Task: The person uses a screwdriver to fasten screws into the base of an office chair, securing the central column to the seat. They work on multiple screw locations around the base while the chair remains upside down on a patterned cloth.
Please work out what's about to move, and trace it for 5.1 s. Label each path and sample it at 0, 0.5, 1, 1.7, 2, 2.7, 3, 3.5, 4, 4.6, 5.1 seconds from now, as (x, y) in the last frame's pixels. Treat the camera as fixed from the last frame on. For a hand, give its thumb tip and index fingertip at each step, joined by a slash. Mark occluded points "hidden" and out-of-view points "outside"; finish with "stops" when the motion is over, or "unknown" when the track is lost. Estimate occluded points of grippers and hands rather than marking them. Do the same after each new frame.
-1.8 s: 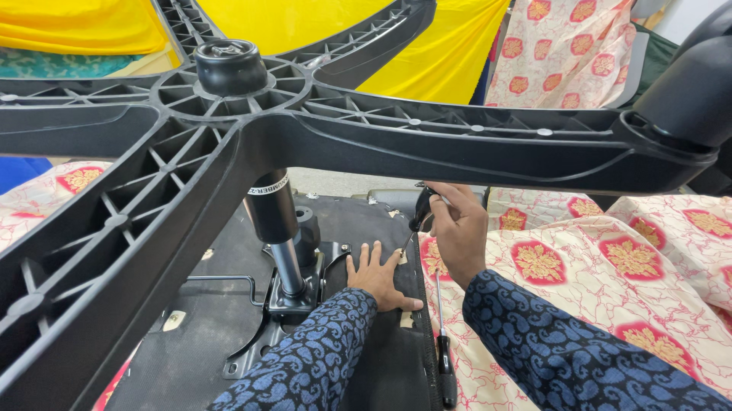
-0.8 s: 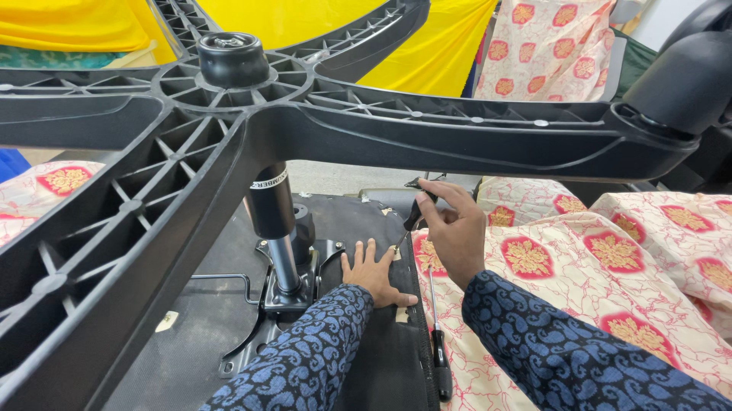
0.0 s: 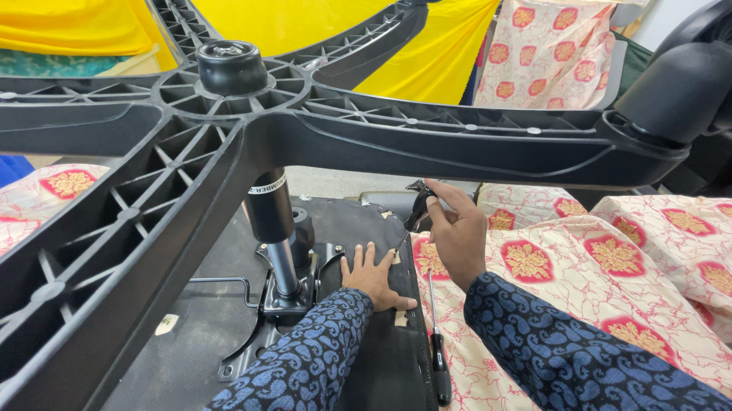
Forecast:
right hand: (429, 201)/(425, 181) (426, 199)/(424, 184) (423, 195)/(420, 184) (421, 194)/(424, 181) (416, 195)/(420, 183) (418, 190)/(421, 181) (423, 189)/(422, 177) (419, 192)/(423, 182) (423, 189)/(426, 181) (427, 190)/(424, 178) (428, 194)/(423, 183)

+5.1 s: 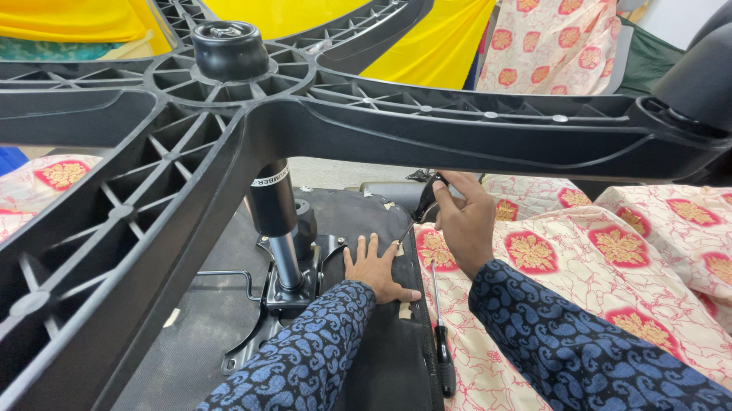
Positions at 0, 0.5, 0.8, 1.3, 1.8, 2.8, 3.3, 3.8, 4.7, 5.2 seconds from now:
black-handled screwdriver with thick grip: (421, 208) (420, 208) (420, 208) (462, 251) (440, 307) (446, 299) stops
right hand: (436, 185)/(432, 173) (437, 185)/(428, 168) (431, 190)/(432, 167) (461, 256)/(465, 247) (435, 330)/(439, 315) (400, 241)/(405, 238) (399, 240)/(397, 238) (401, 238)/(391, 232) (401, 244)/(390, 237) (403, 243)/(395, 239)

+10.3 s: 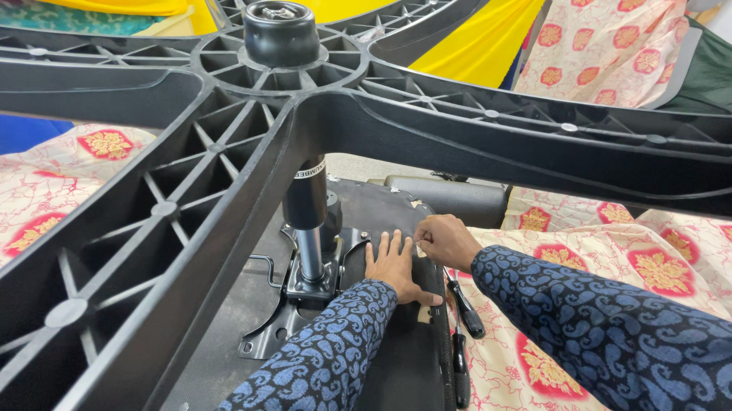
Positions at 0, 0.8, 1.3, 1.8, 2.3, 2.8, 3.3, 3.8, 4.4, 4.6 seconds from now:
black office chair with wheeled base: (305, 202) (305, 202) (305, 202) (305, 202) (305, 202) (305, 202) (305, 202) (321, 240) (304, 239) (310, 219)
small metal screw: (420, 245) (402, 273) (317, 306) (219, 338) hidden hidden hidden hidden hidden hidden
left hand: (438, 308)/(407, 237) (396, 281)/(398, 269) (304, 321)/(313, 311) (204, 351)/(213, 341) (80, 341)/(82, 346) (193, 330)/(182, 313) (324, 277)/(306, 242) (348, 199)/(353, 190) (351, 201)/(336, 190) (346, 184)/(337, 171)
right hand: (426, 242)/(422, 242) (405, 273)/(403, 275) (326, 302)/(325, 301) (230, 330)/(234, 326) (106, 343)/(118, 331) (317, 346)/(317, 338) (399, 364)/(405, 349) outside/(324, 387) outside outside

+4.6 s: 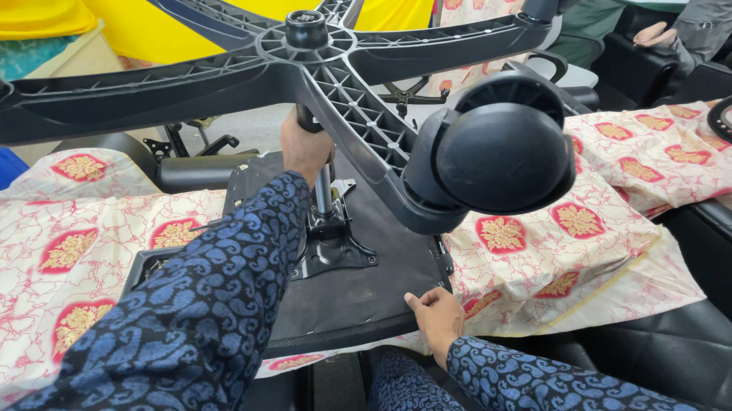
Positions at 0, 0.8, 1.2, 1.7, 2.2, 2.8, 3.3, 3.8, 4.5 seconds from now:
black office chair with wheeled base: (317, 148) (331, 149) (328, 142) (340, 123) (342, 111) (335, 124) (317, 154) (317, 159) (319, 140)
left hand: (333, 122)/(323, 117) (354, 143)/(351, 122) (350, 128)/(343, 112) (358, 100)/(348, 97) (356, 82)/(348, 87) (350, 85)/(339, 89) (335, 122)/(319, 123) (335, 129)/(325, 124) (266, 190)/(260, 185)
right hand: (406, 299)/(422, 306) (380, 300)/(380, 333) (393, 293)/(395, 316) (447, 270)/(457, 277) (478, 263)/(470, 261) (482, 236)/(462, 237) (435, 269)/(442, 260) (428, 276)/(436, 265) (429, 278)/(442, 279)

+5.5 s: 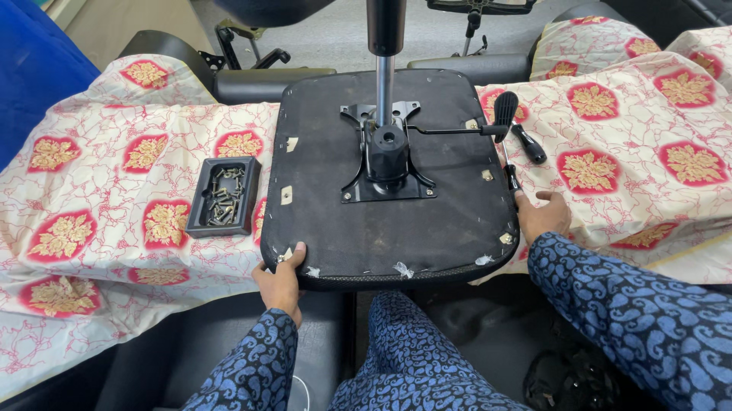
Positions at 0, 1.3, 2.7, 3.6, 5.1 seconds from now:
black-handled screwdriver with thick grip: (526, 143) (544, 134) (477, 175) (361, 140) (340, 137)
left hand: (304, 248)/(267, 262) (301, 244)/(249, 235) (413, 32)/outside (351, 209)/(339, 184) (352, 208)/(342, 193)
right hand: (520, 195)/(541, 197) (541, 141)/(558, 152) (490, 161)/(502, 165) (359, 144)/(374, 112) (341, 127)/(331, 112)

